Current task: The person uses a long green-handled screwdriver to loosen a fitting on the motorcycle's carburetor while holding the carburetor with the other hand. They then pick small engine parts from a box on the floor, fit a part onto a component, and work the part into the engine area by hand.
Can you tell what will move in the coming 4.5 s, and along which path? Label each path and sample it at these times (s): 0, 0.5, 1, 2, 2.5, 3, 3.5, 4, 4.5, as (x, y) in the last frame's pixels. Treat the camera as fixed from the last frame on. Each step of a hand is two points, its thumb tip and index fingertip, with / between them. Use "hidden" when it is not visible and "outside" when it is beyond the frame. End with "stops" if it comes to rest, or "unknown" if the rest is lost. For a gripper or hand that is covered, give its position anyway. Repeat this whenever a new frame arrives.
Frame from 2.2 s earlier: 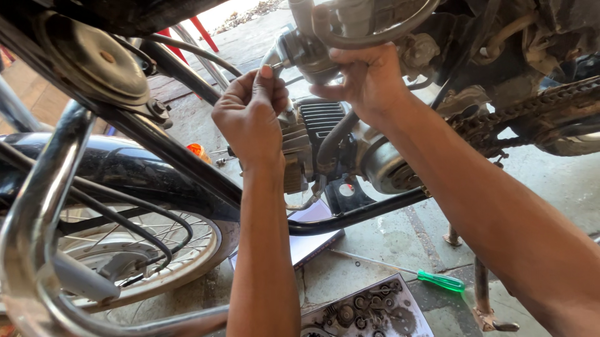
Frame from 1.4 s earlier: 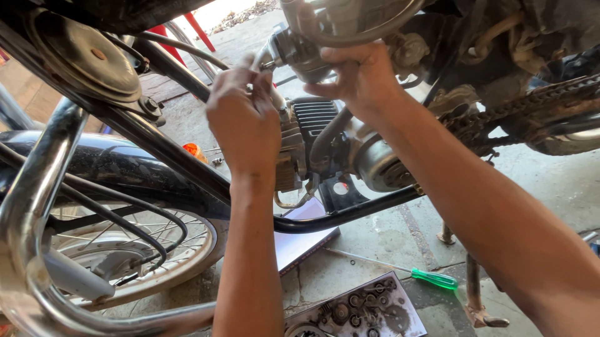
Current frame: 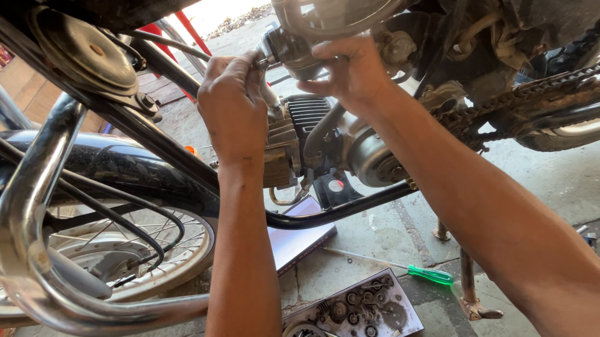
left hand: (253, 67)/(251, 56) (258, 72)/(252, 54) (253, 58)/(255, 71) (260, 68)/(257, 67) (267, 59)/(260, 63) (259, 64)/(259, 58) (252, 70)/(252, 59) (250, 76)/(246, 62) (241, 63)/(245, 59)
right hand: (315, 49)/(306, 46) (315, 50)/(306, 45) (314, 51)/(304, 44) (313, 49)/(302, 41) (318, 49)/(308, 24) (316, 50)/(303, 28) (316, 54)/(301, 33) (316, 53)/(306, 38) (315, 50)/(302, 39)

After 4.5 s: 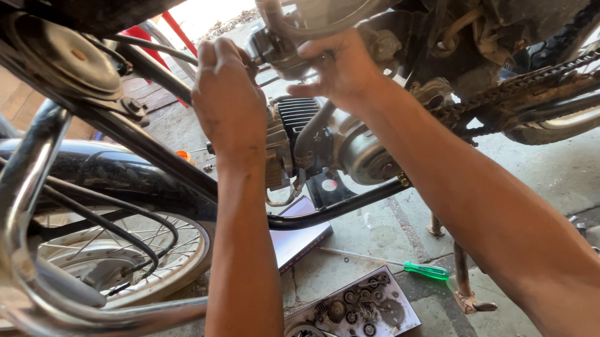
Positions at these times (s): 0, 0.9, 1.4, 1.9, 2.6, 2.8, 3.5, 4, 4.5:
left hand: (229, 65)/(234, 61) (234, 66)/(238, 66) (238, 74)/(237, 64) (237, 75)/(234, 64) (252, 75)/(227, 43) (260, 66)/(229, 19) (254, 62)/(239, 24) (261, 74)/(250, 32) (249, 23)/(258, 49)

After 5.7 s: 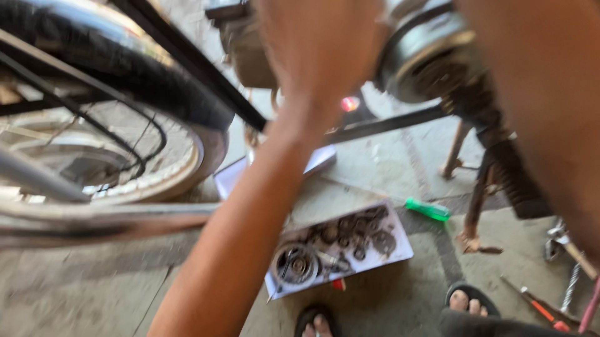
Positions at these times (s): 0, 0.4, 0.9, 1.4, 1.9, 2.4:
left hand: outside (345, 229)/(337, 227) (377, 243)/(381, 240) (385, 230)/(387, 212) outside outside

